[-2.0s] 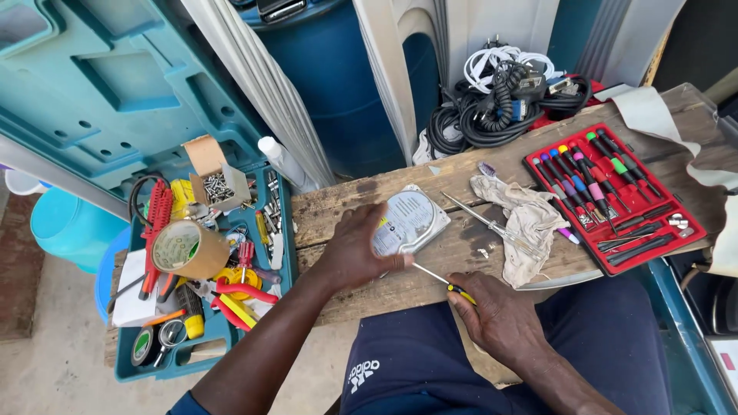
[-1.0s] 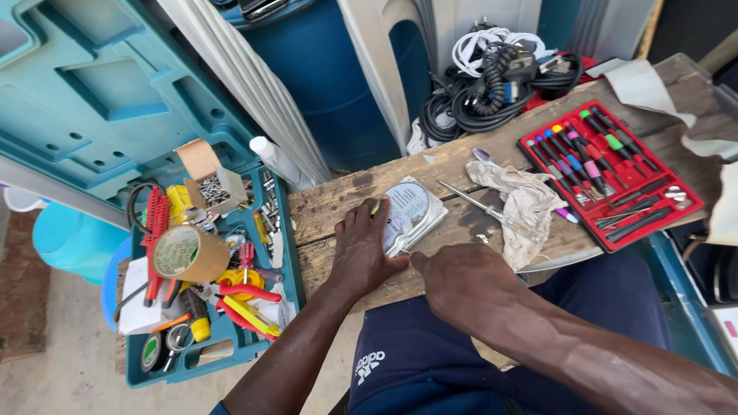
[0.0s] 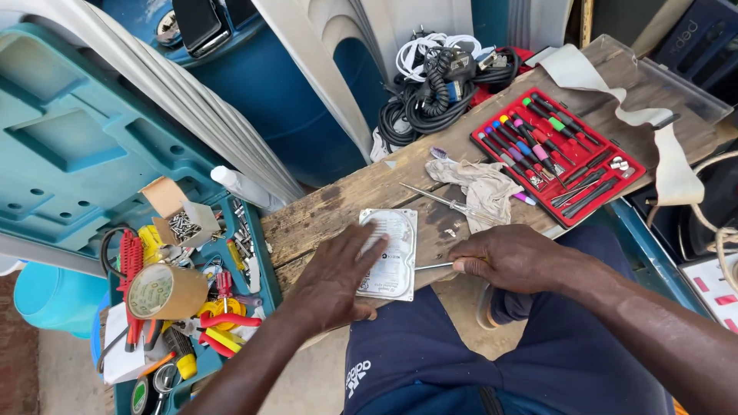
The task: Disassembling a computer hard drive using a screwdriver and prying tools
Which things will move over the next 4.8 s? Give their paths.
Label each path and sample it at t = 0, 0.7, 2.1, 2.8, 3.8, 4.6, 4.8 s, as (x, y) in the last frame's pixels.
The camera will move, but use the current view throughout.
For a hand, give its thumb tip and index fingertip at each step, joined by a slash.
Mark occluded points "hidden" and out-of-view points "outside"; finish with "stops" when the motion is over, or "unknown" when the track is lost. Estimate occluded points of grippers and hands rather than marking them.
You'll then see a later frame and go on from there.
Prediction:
silver hard drive: (386, 254) (381, 241) (388, 257) (397, 257) (394, 255) (374, 239) (371, 239)
yellow and black flathead screwdriver: (447, 264) (439, 219) (410, 223) (413, 221) (409, 218) (470, 226) (463, 240)
left hand: (376, 322)/(386, 243) (392, 306)/(410, 236) (381, 304)/(403, 229) (389, 305)/(404, 225) (392, 305)/(399, 225) (384, 287)/(374, 209) (383, 289)/(373, 209)
right hand: (457, 258)/(452, 259) (440, 219)/(440, 217) (414, 208)/(439, 195) (423, 192)/(432, 192) (416, 202)/(435, 190) (482, 233)/(469, 221) (472, 252)/(461, 235)

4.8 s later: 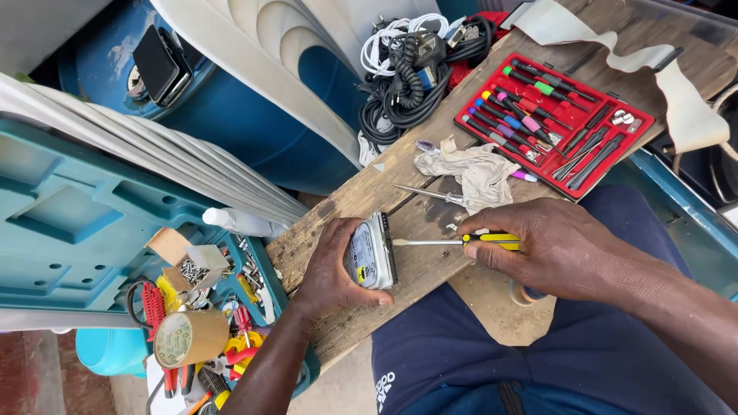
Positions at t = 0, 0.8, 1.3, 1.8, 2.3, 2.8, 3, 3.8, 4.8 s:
silver hard drive: (369, 254) (374, 255) (379, 259) (386, 270) (395, 274) (393, 271) (395, 265) (395, 265) (392, 272)
yellow and black flathead screwdriver: (459, 241) (458, 256) (462, 265) (467, 272) (459, 281) (453, 281) (460, 269) (459, 265) (505, 278)
left hand: (390, 304)/(366, 221) (392, 306)/(371, 223) (399, 308)/(377, 226) (402, 319)/(381, 236) (408, 321)/(391, 242) (410, 318)/(386, 238) (412, 310)/(385, 236) (415, 304)/(395, 230) (408, 264)/(399, 217)
right hand: (470, 253)/(458, 235) (471, 268)/(458, 248) (475, 275)/(462, 259) (476, 282)/(468, 268) (481, 291)/(461, 279) (469, 289)/(465, 286) (482, 280)/(460, 267) (476, 270)/(466, 261) (506, 286)/(501, 273)

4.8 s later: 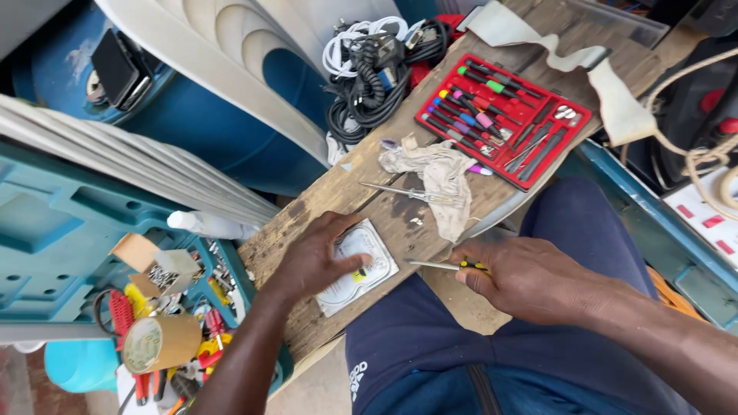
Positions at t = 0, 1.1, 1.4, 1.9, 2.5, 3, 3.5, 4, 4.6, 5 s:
silver hard drive: (356, 267) (333, 257) (332, 257) (337, 253) (332, 246) (322, 247) stops
yellow and black flathead screwdriver: (459, 267) (408, 266) (401, 264) (370, 246) (363, 234) (361, 239) (353, 228) (369, 220) (369, 219) (356, 209)
left hand: (370, 259)/(362, 215) (328, 265)/(334, 225) (328, 263)/(334, 226) (329, 258)/(334, 224) (334, 254)/(329, 219) (322, 252)/(325, 219) (317, 251)/(324, 216) (316, 246)/(325, 217) (319, 248)/(325, 217) (322, 255)/(324, 215)
right hand: (459, 275)/(456, 263) (416, 276)/(406, 257) (409, 273)/(398, 255) (390, 259)/(394, 259) (378, 241)/(372, 227) (383, 256)/(370, 237) (372, 237)/(364, 221) (374, 223)/(370, 212) (374, 221)/(372, 212) (367, 203)/(366, 204)

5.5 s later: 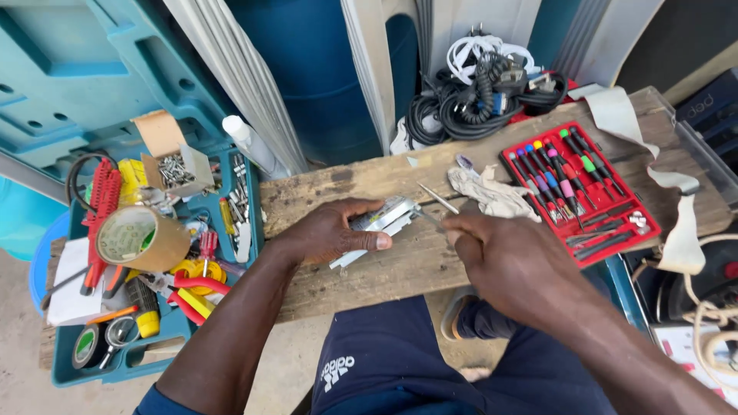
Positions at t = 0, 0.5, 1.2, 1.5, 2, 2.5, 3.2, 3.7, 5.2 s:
yellow and black flathead screwdriver: (441, 226) (451, 241) (454, 249) (452, 244) (447, 235) (444, 231) (447, 237) (446, 232) (439, 230)
left hand: (394, 242)/(384, 202) (388, 240)/(386, 200) (389, 243)/(386, 203) (386, 240)/(385, 201) (381, 233)/(384, 200) (381, 225)/(391, 203) (380, 227)/(387, 203) (367, 235)/(369, 203) (355, 231)/(366, 205)
right hand: (463, 237)/(448, 226) (456, 251)/(448, 233) (457, 258)/(447, 237) (457, 252)/(446, 237) (459, 244)/(445, 227) (453, 236)/(445, 224) (456, 244)/(447, 225) (458, 240)/(448, 227) (448, 231)/(438, 239)

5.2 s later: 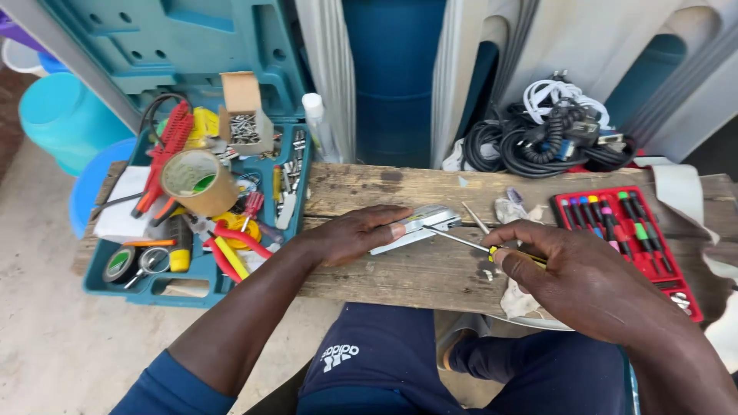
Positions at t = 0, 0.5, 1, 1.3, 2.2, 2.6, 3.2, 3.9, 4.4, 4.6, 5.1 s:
yellow and black flathead screwdriver: (489, 250) (477, 249) (463, 241) (461, 252) (458, 256) (449, 244) (440, 238) (436, 245) (431, 246) (428, 246) (435, 251)
left hand: (400, 230)/(412, 209) (398, 230)/(410, 209) (399, 237)/(412, 210) (397, 228)/(409, 210) (402, 228)/(410, 208) (402, 228)/(410, 207) (400, 218)/(406, 206) (402, 217)/(408, 209) (400, 208)/(407, 207) (401, 207)/(405, 211) (391, 202)/(374, 227)
right hand: (500, 253)/(484, 258) (488, 249)/(474, 250) (476, 234)/(458, 246) (472, 254)/(463, 248) (468, 260)/(455, 254) (458, 255)/(450, 243) (455, 251)/(445, 238) (446, 262)/(439, 241) (435, 264)/(433, 242) (433, 266)/(434, 243) (445, 262)/(441, 247)

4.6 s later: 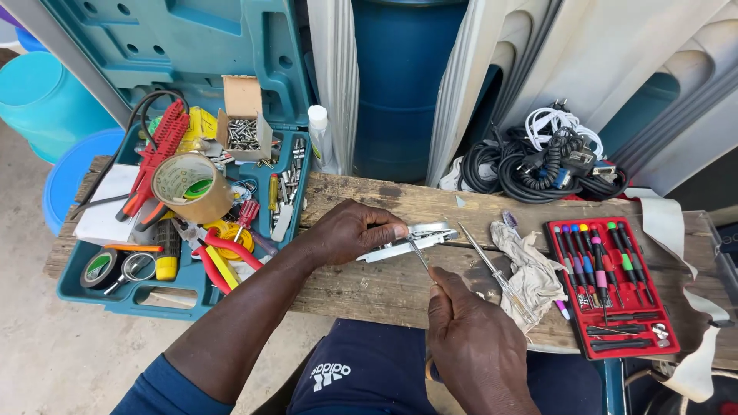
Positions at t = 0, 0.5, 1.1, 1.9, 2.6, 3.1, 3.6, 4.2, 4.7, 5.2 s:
silver hard drive: (411, 240) (405, 244) (393, 241) (400, 244) (435, 237) (457, 234) (478, 247) (472, 245) (463, 240) (494, 241)
yellow and black flathead screwdriver: (429, 271) (436, 277) (412, 245) (430, 259) (509, 252) (523, 274) (531, 284) (522, 276) (509, 268) (582, 302)
left hand: (404, 231)/(406, 232) (395, 225)/(375, 247) (388, 216)/(357, 239) (393, 215)/(363, 238) (434, 206)/(381, 231) (493, 195)/(422, 216) (518, 218)/(446, 236) (502, 208)/(441, 232) (482, 188)/(446, 223) (525, 199)/(457, 219)
right hand: (434, 293)/(434, 268) (447, 290)/(441, 273) (425, 241)/(416, 261) (428, 260)/(439, 260) (522, 244)/(504, 256) (542, 276)/(519, 272) (548, 280)/(523, 289) (536, 269)/(519, 285) (511, 275)/(504, 271) (584, 314)/(567, 310)

